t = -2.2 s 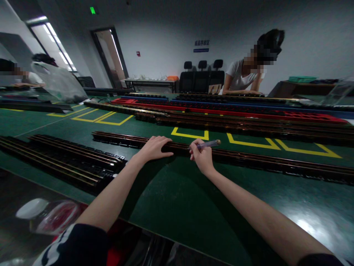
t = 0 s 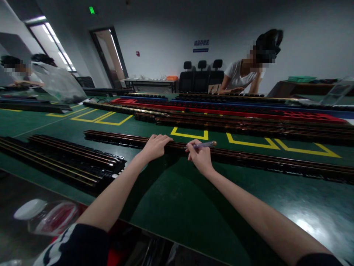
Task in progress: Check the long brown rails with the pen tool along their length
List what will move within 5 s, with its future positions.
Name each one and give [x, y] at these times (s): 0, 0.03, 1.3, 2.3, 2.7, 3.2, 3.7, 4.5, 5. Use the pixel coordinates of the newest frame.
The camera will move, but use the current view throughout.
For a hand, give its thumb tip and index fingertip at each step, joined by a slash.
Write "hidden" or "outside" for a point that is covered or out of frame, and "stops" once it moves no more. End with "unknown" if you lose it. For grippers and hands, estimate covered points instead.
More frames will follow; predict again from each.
left hand: [162, 144]/[173, 141] [162, 144]/[172, 141] [161, 145]/[171, 141] [161, 146]/[171, 141] [161, 146]/[171, 141] [161, 146]/[171, 141] [162, 146]/[171, 142] [173, 148]/[171, 142] [171, 148]/[172, 141]

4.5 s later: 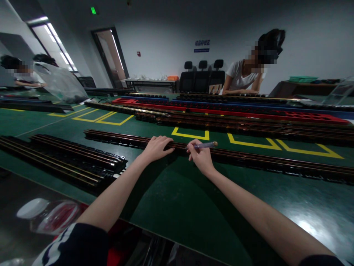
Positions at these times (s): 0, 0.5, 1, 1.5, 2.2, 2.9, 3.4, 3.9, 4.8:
long brown rails in black holder: [208, 153] [208, 152] [205, 152] [201, 151] stops
left hand: [174, 148]/[172, 142] [172, 148]/[173, 141] [166, 146]/[174, 141] [160, 145]/[172, 140] [162, 146]/[171, 141] stops

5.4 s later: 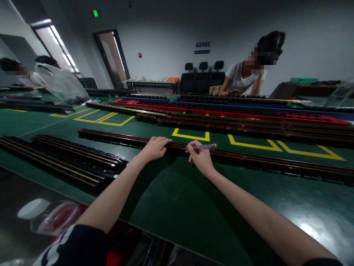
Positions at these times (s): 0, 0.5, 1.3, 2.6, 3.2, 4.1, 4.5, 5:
left hand: [164, 147]/[172, 142] [164, 147]/[172, 142] [164, 147]/[172, 142] [164, 147]/[172, 142] [164, 147]/[172, 142] [167, 149]/[172, 142] [169, 148]/[172, 142] [173, 149]/[171, 143]

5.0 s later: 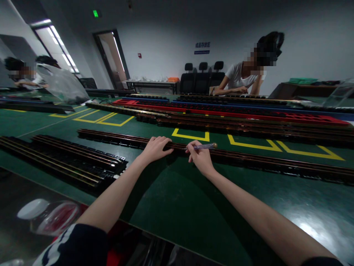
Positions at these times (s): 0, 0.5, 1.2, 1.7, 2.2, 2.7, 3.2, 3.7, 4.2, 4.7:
long brown rails in black holder: [200, 153] [199, 153] [193, 151] stops
left hand: [172, 149]/[171, 143] [171, 148]/[170, 143] [163, 146]/[175, 140] [163, 146]/[175, 143] [164, 148]/[175, 143] [170, 150]/[175, 143] stops

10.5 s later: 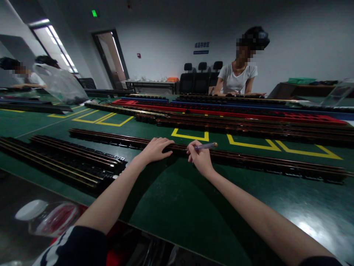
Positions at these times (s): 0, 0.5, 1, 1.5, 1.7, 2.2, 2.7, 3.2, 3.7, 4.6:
long brown rails in black holder: [191, 151] [191, 151] [192, 151] [188, 151] [184, 150] stops

